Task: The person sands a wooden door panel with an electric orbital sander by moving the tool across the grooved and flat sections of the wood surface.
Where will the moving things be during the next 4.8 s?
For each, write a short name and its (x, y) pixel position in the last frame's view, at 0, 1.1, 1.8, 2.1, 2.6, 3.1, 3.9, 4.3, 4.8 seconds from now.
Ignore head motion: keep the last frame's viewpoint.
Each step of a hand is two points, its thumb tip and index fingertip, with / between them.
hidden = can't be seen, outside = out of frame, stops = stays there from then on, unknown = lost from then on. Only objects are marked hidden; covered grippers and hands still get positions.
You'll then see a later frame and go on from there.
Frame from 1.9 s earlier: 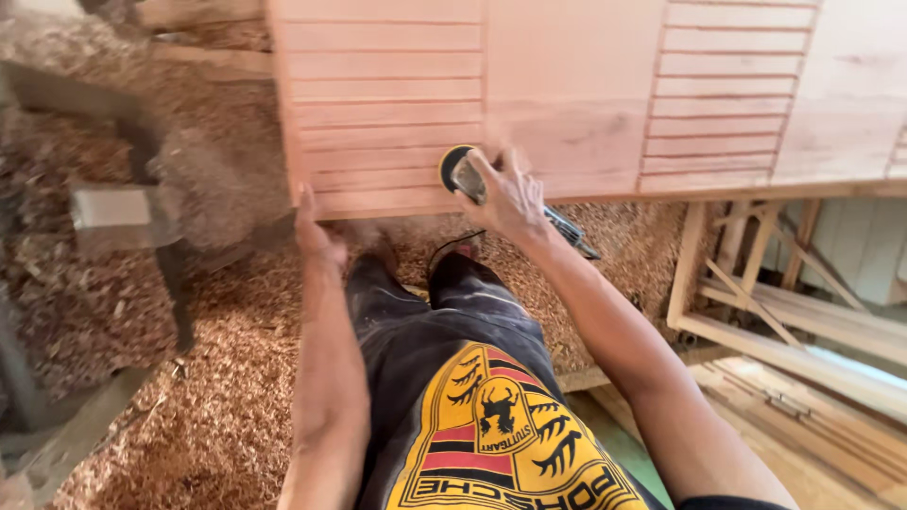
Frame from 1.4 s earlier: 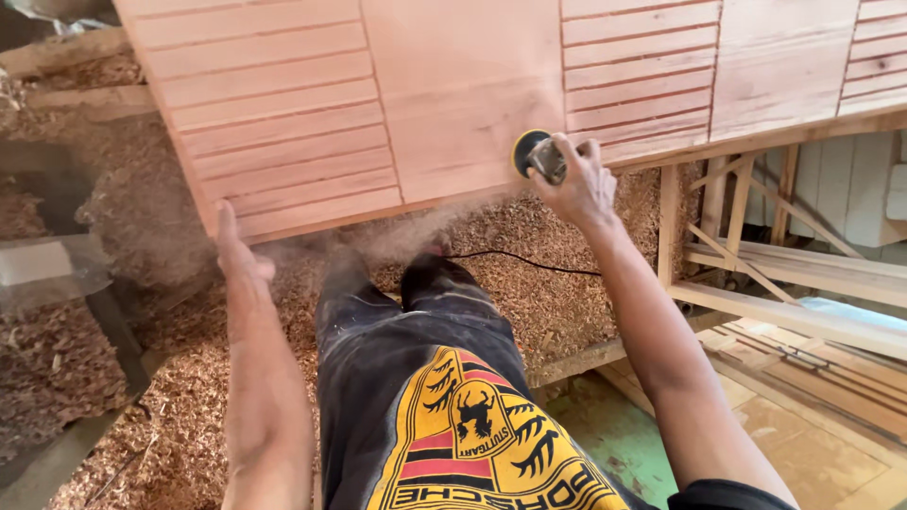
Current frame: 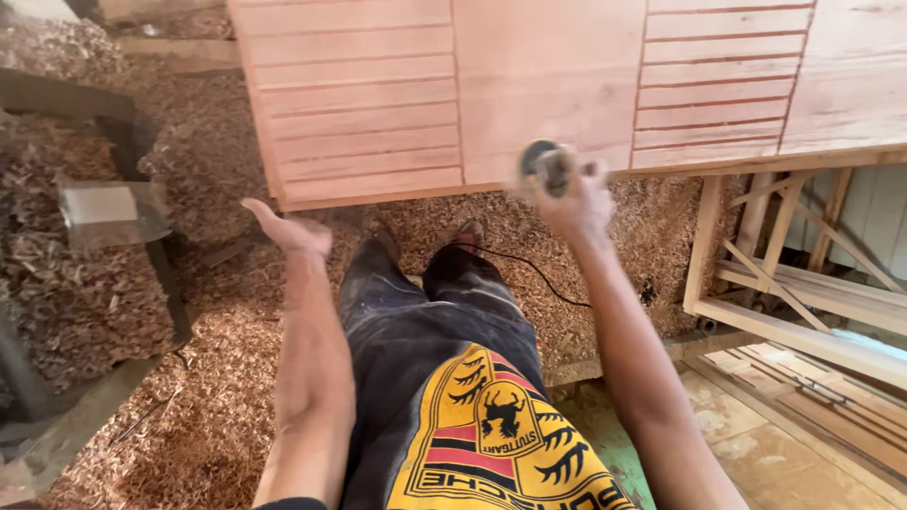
teal corded electric sander with yellow-rimmed disc: (556, 174) (342, 198) (562, 183) (626, 180) (544, 207) (332, 235) (425, 312) (490, 250) (422, 234)
left hand: (240, 208)/(285, 185) (235, 208)/(283, 180) (263, 186)/(283, 181) (280, 186)/(289, 183) (285, 199)/(288, 192) (381, 295)/(378, 256) (513, 364)/(484, 319) (587, 302)/(568, 260) (527, 288)/(516, 249)
right hand: (531, 185)/(555, 154) (289, 206)/(284, 158) (536, 191)/(562, 150) (602, 188)/(629, 152) (513, 203)/(534, 163) (259, 210)/(308, 132) (561, 286)/(557, 253) (569, 296)/(561, 286) (730, 239)/(731, 239)

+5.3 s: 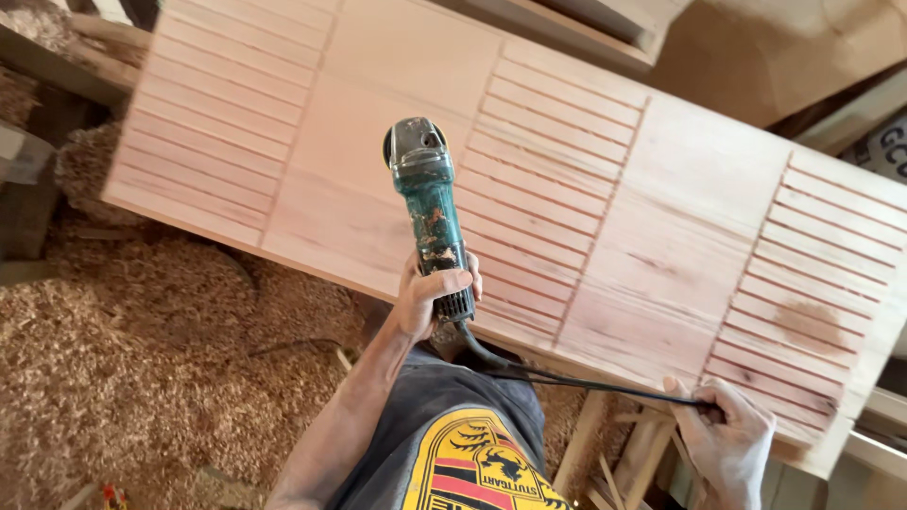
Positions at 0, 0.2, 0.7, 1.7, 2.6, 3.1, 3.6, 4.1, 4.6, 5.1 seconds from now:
teal corded electric sander with yellow-rimmed disc: (432, 213) (471, 221) (556, 206) (580, 137) (688, 171) (605, 124) (736, 186) (829, 269) (871, 291) (837, 277)
left hand: (465, 275)/(467, 259) (503, 284)/(503, 266) (574, 264)/(572, 256) (602, 187)/(589, 162) (705, 224)/(692, 207) (643, 154)/(628, 150) (764, 225)/(751, 209) (827, 321)/(807, 305) (867, 343)/(850, 325) (829, 335)/(816, 315)
right hand: (673, 383)/(694, 406) (709, 389)/(723, 410) (638, 318)/(641, 296) (551, 100)/(580, 73) (678, 124)/(705, 116) (573, 84)/(596, 65) (714, 140)/(739, 129) (849, 210)/(872, 210) (897, 240)/outside (864, 224)/(877, 228)

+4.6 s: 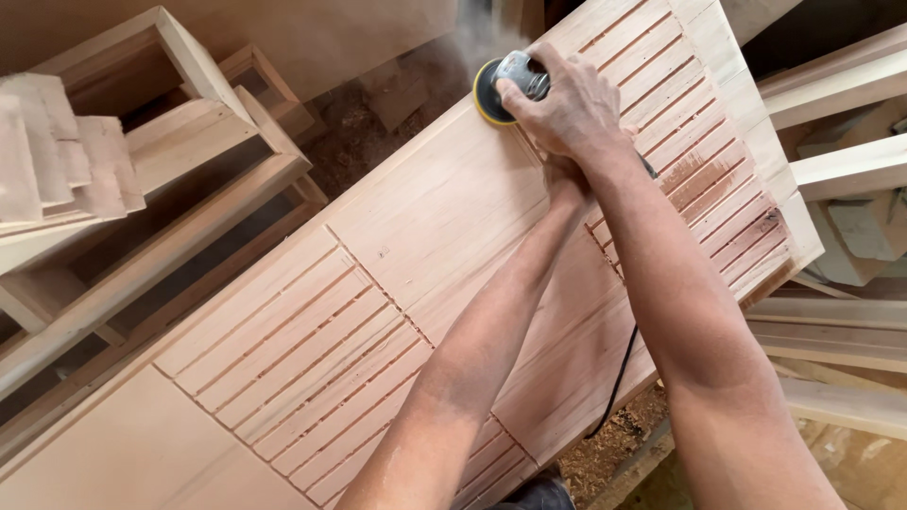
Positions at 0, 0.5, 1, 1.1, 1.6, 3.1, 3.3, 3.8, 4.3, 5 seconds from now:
teal corded electric sander with yellow-rimmed disc: (560, 116) (520, 146) (496, 168) (446, 198) (255, 328) (464, 143) (492, 115) (554, 78) (547, 95) (315, 254)
left hand: (617, 141)/(592, 126) (583, 174)/(559, 156) (561, 210)/(538, 183) (526, 230)/(501, 203) (324, 320)/(297, 299) (528, 154)/(510, 141) (544, 134)/(528, 123) (594, 116)/(583, 109) (594, 137)/(579, 126) (369, 232)/(350, 228)
right hand: (503, 91)/(526, 65) (458, 126)/(480, 88) (431, 166)/(456, 126) (382, 209)/(402, 155) (175, 352)/(170, 293) (389, 136)/(397, 91) (425, 89)/(439, 49) (512, 29)/(531, 2) (501, 58)/(516, 25) (233, 274)/(240, 214)

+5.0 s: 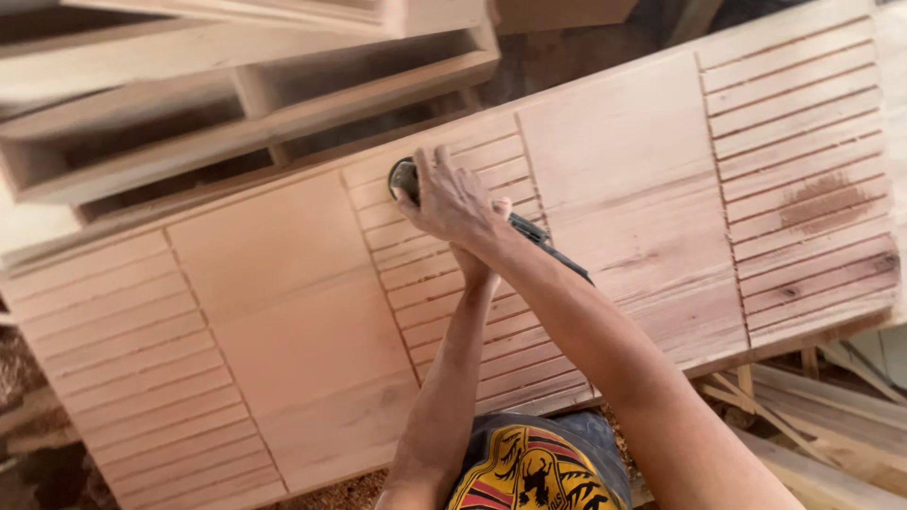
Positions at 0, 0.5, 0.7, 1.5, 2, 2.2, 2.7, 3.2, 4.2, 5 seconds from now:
teal corded electric sander with yellow-rimmed disc: (461, 205) (474, 225) (512, 207) (681, 143) (775, 92) (706, 118) (545, 194) (440, 238) (602, 189) (758, 136)
left hand: (507, 203)/(487, 196) (524, 216)/(505, 207) (568, 206)/(546, 195) (693, 171)/(692, 161) (777, 114)/(774, 98) (723, 158)/(716, 140) (586, 208)/(568, 192) (486, 234)/(470, 227) (646, 188)/(624, 185) (795, 152)/(773, 147)
right hand: (401, 197)/(421, 152) (405, 225)/(422, 184) (447, 201)/(465, 165) (660, 98)/(686, 77) (763, 41)/(788, 34) (696, 76)/(717, 65) (493, 173)/(512, 143) (377, 238)/(395, 202) (542, 182)/(559, 144) (720, 101)/(750, 77)

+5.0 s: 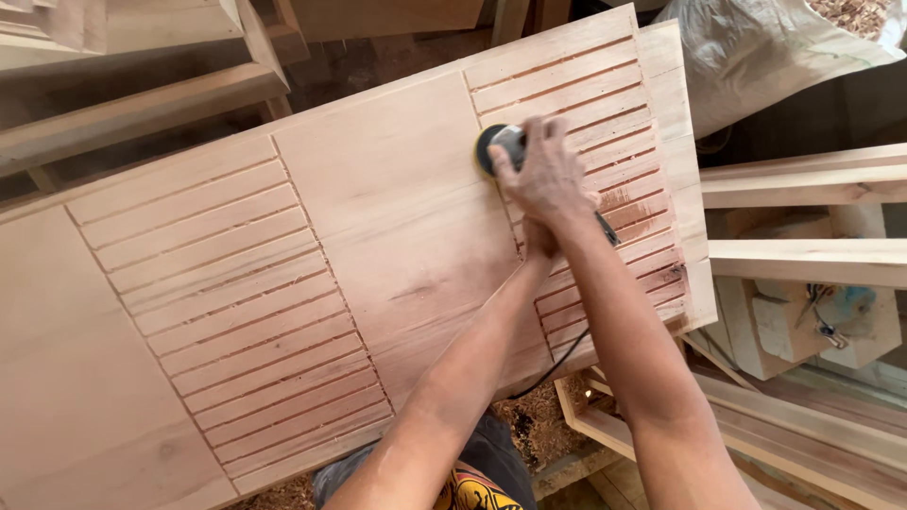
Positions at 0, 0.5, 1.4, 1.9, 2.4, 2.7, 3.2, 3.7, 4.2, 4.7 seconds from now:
teal corded electric sander with yellow-rimmed disc: (546, 184) (446, 203) (232, 272) (305, 266) (435, 221) (512, 198) (515, 202) (374, 254) (244, 309) (265, 303)
left hand: (585, 199)/(572, 191) (492, 234)/(479, 223) (289, 269)/(280, 263) (364, 258)/(352, 248) (489, 233)/(480, 217) (529, 209)/(534, 189) (539, 216)/(529, 195) (435, 269)/(407, 247) (302, 301)/(278, 285) (321, 298)/(310, 285)
right hand: (494, 154)/(526, 131) (397, 180)/(429, 154) (149, 277)/(171, 237) (224, 266)/(229, 234) (366, 204)/(380, 175) (460, 164)/(478, 143) (476, 165)/(499, 147) (319, 241)/(336, 209) (170, 308)/(182, 272) (197, 300)/(211, 269)

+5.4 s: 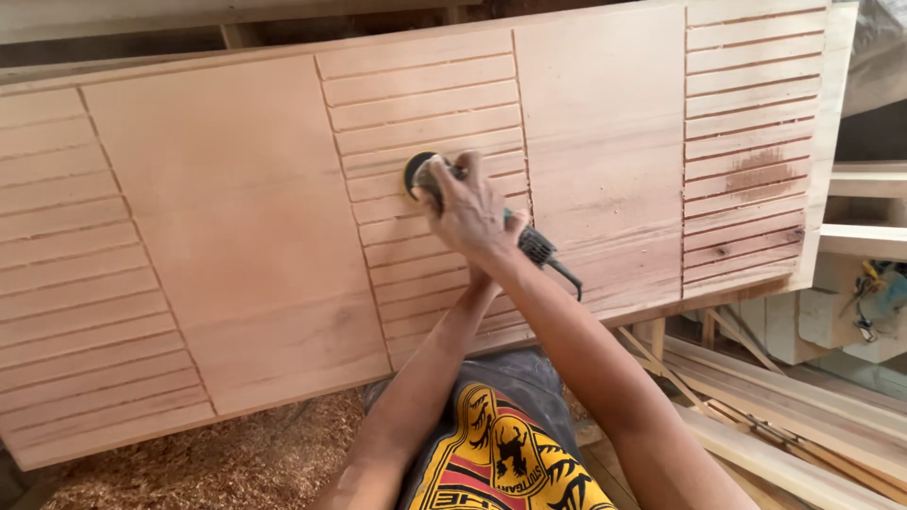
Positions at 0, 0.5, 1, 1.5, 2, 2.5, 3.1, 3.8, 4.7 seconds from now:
teal corded electric sander with yellow-rimmed disc: (475, 211) (534, 187) (523, 188) (449, 183) (541, 191) (510, 237) (392, 220) (452, 205) (595, 164)
left hand: (527, 229)/(517, 222) (568, 205)/(550, 183) (561, 202)/(543, 179) (494, 201)/(467, 178) (581, 217)/(549, 180) (543, 259)/(531, 236) (415, 215)/(415, 212) (471, 207)/(477, 206) (622, 165)/(610, 172)
right hand: (421, 194)/(431, 163) (500, 158)/(517, 139) (485, 157)/(499, 140) (389, 161)/(400, 141) (502, 160)/(520, 143) (519, 284)/(543, 237) (409, 245)/(416, 226) (473, 214)/(468, 224) (611, 176)/(620, 168)

